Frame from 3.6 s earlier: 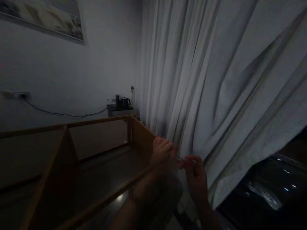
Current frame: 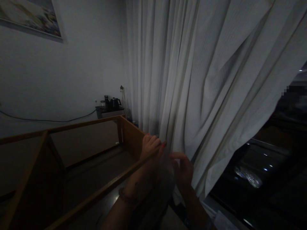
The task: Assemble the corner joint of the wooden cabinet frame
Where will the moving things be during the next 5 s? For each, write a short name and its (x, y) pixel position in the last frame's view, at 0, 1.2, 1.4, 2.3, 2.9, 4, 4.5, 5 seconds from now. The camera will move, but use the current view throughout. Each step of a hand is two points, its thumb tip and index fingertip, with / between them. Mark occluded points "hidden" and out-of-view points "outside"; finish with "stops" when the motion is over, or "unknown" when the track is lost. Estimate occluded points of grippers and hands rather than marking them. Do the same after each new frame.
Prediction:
right hand: (172, 159)/(171, 157) (174, 157)/(176, 154) (173, 156)/(175, 161) (170, 162)/(170, 157) (180, 150)/(172, 149) (173, 153)/(175, 163) (178, 157)/(173, 149) (171, 162)/(169, 154)

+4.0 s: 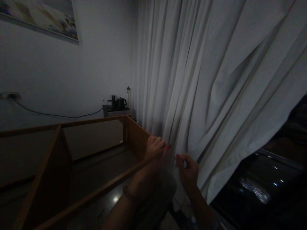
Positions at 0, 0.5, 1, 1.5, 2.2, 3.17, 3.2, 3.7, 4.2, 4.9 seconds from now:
right hand: (177, 155)/(179, 165) (182, 160)/(177, 151) (174, 164)/(173, 156) (178, 153)/(174, 160) (179, 160)/(176, 156) (175, 164)/(173, 159) (175, 164)/(173, 159) (174, 159)/(178, 164) (176, 157)/(176, 166) (177, 159)/(176, 162)

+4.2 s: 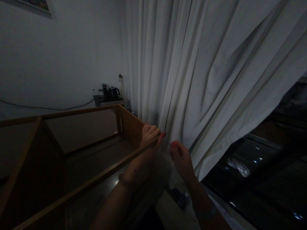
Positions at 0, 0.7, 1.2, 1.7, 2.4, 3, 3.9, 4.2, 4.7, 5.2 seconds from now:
right hand: (172, 144)/(171, 153) (172, 146)/(172, 148) (169, 147)/(174, 143) (171, 146)/(172, 153) (169, 152)/(170, 147) (171, 145)/(170, 149) (172, 146)/(171, 143) (171, 145)/(168, 156) (170, 145)/(171, 142) (167, 152)/(168, 148)

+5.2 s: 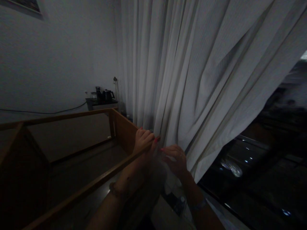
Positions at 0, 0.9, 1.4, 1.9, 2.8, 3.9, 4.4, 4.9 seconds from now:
right hand: (161, 158)/(161, 153) (168, 144)/(167, 147) (167, 151)/(167, 148) (166, 151)/(163, 161) (162, 157)/(162, 153) (167, 152)/(168, 147) (165, 148)/(160, 161) (165, 150)/(164, 149)

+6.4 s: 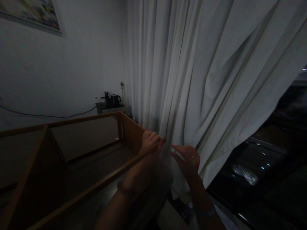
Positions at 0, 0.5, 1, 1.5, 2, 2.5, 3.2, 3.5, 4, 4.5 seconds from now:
right hand: (171, 152)/(171, 148) (170, 149)/(167, 161) (170, 159)/(167, 152) (174, 147)/(170, 152) (170, 153)/(171, 150) (171, 150)/(171, 160) (170, 155)/(168, 153) (168, 158)/(169, 153) (176, 146)/(171, 147) (175, 146)/(176, 140)

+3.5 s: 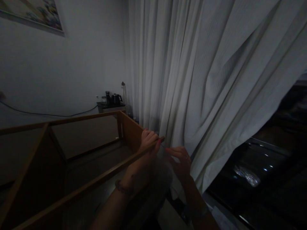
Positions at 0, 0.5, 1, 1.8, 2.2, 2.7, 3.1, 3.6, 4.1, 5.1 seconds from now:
right hand: (167, 157)/(167, 152) (174, 145)/(169, 146) (174, 145)/(175, 139) (169, 149)/(169, 159) (169, 157)/(166, 152) (170, 148)/(169, 154) (172, 147)/(172, 144) (170, 151)/(170, 152) (168, 151)/(168, 155) (172, 146)/(163, 152)

